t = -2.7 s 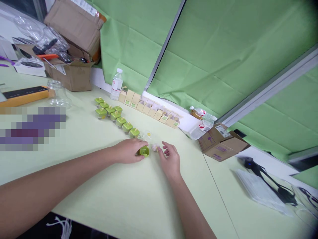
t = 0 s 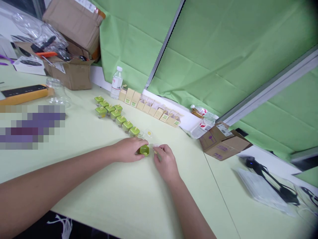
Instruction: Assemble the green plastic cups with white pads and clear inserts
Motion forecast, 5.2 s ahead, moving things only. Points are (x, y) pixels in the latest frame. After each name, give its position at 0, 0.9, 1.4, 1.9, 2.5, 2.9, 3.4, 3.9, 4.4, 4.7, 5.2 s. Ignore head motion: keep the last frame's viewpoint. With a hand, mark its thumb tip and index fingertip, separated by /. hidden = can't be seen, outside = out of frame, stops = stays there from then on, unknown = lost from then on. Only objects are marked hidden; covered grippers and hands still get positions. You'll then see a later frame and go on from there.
green square cup lid: (145, 151) (148, 153) (148, 155) (145, 157) (147, 155) (148, 154) (149, 153) (151, 157) (156, 156) stops
left hand: (143, 155)/(149, 145) (146, 159)/(154, 149) (146, 157)/(152, 152) (146, 155)/(150, 151) (146, 156)/(149, 154) (146, 157)/(150, 157) (147, 155)/(152, 150) (149, 158)/(157, 151) (151, 150)/(154, 154) (149, 152)/(149, 155) (149, 154)/(152, 153)
right hand: (157, 154)/(152, 148) (156, 152)/(156, 150) (154, 154)/(152, 154) (151, 154)/(149, 154) (151, 157)/(148, 160) (151, 156)/(148, 160) (154, 153)/(154, 147) (153, 153)/(152, 148) (156, 154)/(157, 150) (154, 155)/(156, 152) (154, 155)/(155, 152)

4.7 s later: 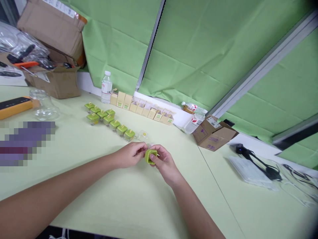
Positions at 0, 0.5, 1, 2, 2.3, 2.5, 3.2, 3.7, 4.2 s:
green square cup lid: (151, 157) (152, 156) (144, 153) (141, 152) (141, 152) (141, 152) (140, 152) (140, 157) (141, 157)
white pad insert: hidden hidden hidden (152, 150) (154, 149) (154, 149) (145, 151) (144, 155) (144, 155)
left hand: (146, 153)/(146, 156) (145, 155)/(149, 153) (144, 157)/(152, 148) (142, 156)/(147, 149) (141, 156)/(146, 150) (141, 156)/(146, 150) (141, 153)/(141, 149) (144, 157)/(141, 154) (146, 159)/(144, 155)
right hand: (150, 155)/(152, 152) (150, 154)/(151, 151) (151, 154)/(151, 150) (152, 155)/(154, 145) (152, 153)/(153, 143) (151, 152)/(152, 145) (149, 149)/(148, 150) (145, 154)/(142, 150) (146, 156)/(145, 152)

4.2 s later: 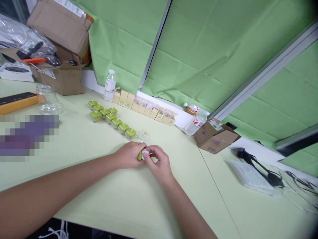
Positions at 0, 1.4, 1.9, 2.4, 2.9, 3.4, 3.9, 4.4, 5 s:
green square cup lid: (141, 156) (142, 159) (144, 151) (149, 157) (160, 148) (163, 148) (154, 150) (145, 157) (147, 156)
white pad insert: (145, 154) (144, 154) (145, 151) (144, 159) (156, 149) (160, 150) hidden hidden hidden
clear plastic cup: (144, 135) (144, 135) (144, 135) (144, 135) (144, 135) (145, 152) (146, 156) (143, 159) (144, 159)
left hand: (146, 158)/(144, 154) (146, 160)/(146, 155) (152, 159)/(153, 147) (152, 168)/(157, 150) (147, 157)/(149, 140) (146, 158)/(147, 150) (147, 165)/(154, 145) stops
right hand: (146, 154)/(145, 150) (143, 157)/(146, 151) (152, 147)/(149, 149) (150, 149)/(145, 151) (161, 143)/(158, 144) (166, 142)/(164, 147) (159, 145)/(158, 148) (148, 152)/(147, 153) (147, 155)/(146, 155)

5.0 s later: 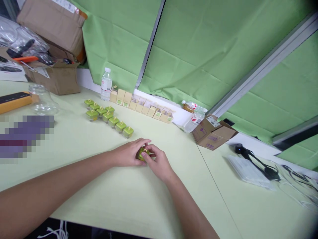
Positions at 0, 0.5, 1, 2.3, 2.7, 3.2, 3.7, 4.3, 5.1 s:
green square cup lid: (143, 154) (145, 155) (147, 153) (188, 148) (191, 148) stops
clear plastic cup: (141, 157) (142, 157) (145, 158) (186, 151) (187, 151) stops
green square cup lid: (128, 131) (128, 131) (128, 131) (128, 131) (129, 131) (142, 148) (144, 149) (157, 142) (149, 152)
clear plastic cup: (127, 135) (127, 135) (127, 135) (127, 135) (132, 143) (139, 153) (141, 153) (139, 139) hidden
left hand: (145, 164)/(151, 142) (145, 163)/(151, 143) (148, 153)/(152, 155) (141, 145)/(144, 142) (130, 132)/(132, 126) (142, 145)/(145, 140) (143, 157)/(148, 141) (138, 143)/(144, 133) (141, 154)/(155, 150)
right hand: (144, 153)/(143, 153) (144, 153)/(145, 153) (147, 151)/(144, 150) (191, 145)/(191, 145) (176, 142)/(174, 139) (153, 149)/(152, 144) (148, 147)/(145, 146) (157, 142)/(157, 141) (143, 154)/(142, 147)

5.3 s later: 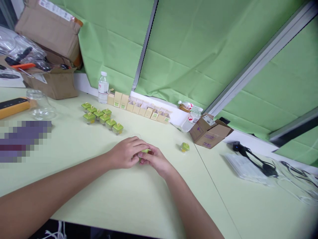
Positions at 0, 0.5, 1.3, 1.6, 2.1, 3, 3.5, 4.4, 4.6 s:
green square cup lid: (146, 152) (146, 152) (140, 151) (136, 153) (137, 149) (139, 144) (142, 143) (142, 145) (142, 146)
white pad insert: hidden hidden (144, 152) (142, 152) (146, 150) (149, 144) hidden hidden hidden
left hand: (137, 154)/(151, 149) (136, 151)/(149, 149) (137, 158)/(146, 149) (139, 157)/(146, 150) (137, 153)/(143, 147) (139, 151)/(143, 140) (140, 149)/(142, 139) (142, 146)/(143, 147) (142, 147)/(142, 148)
right hand: (139, 154)/(138, 148) (139, 157)/(138, 150) (140, 157)/(140, 149) (140, 157)/(140, 153) (145, 155)/(144, 152) (149, 150)/(149, 142) (150, 146)/(147, 141) (147, 146)/(149, 147) (147, 147)/(147, 148)

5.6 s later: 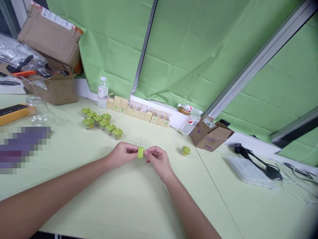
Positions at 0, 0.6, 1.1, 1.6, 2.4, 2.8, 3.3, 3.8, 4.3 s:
green square cup lid: (141, 153) (140, 155) (142, 153) (144, 155) (144, 157) (139, 160) stops
left hand: (142, 156)/(144, 153) (142, 157)/(142, 158) (140, 155)/(141, 156) (139, 159)/(139, 161) (131, 151)/(140, 152) (135, 150)/(140, 149) (137, 150)/(139, 146) stops
right hand: (145, 152)/(146, 153) (144, 154)/(145, 155) (144, 152)/(144, 151) (139, 158)/(140, 152) (141, 162)/(147, 158) (136, 166)/(141, 163) (140, 161)/(140, 155) (147, 155)/(145, 150) (151, 154)/(147, 148)

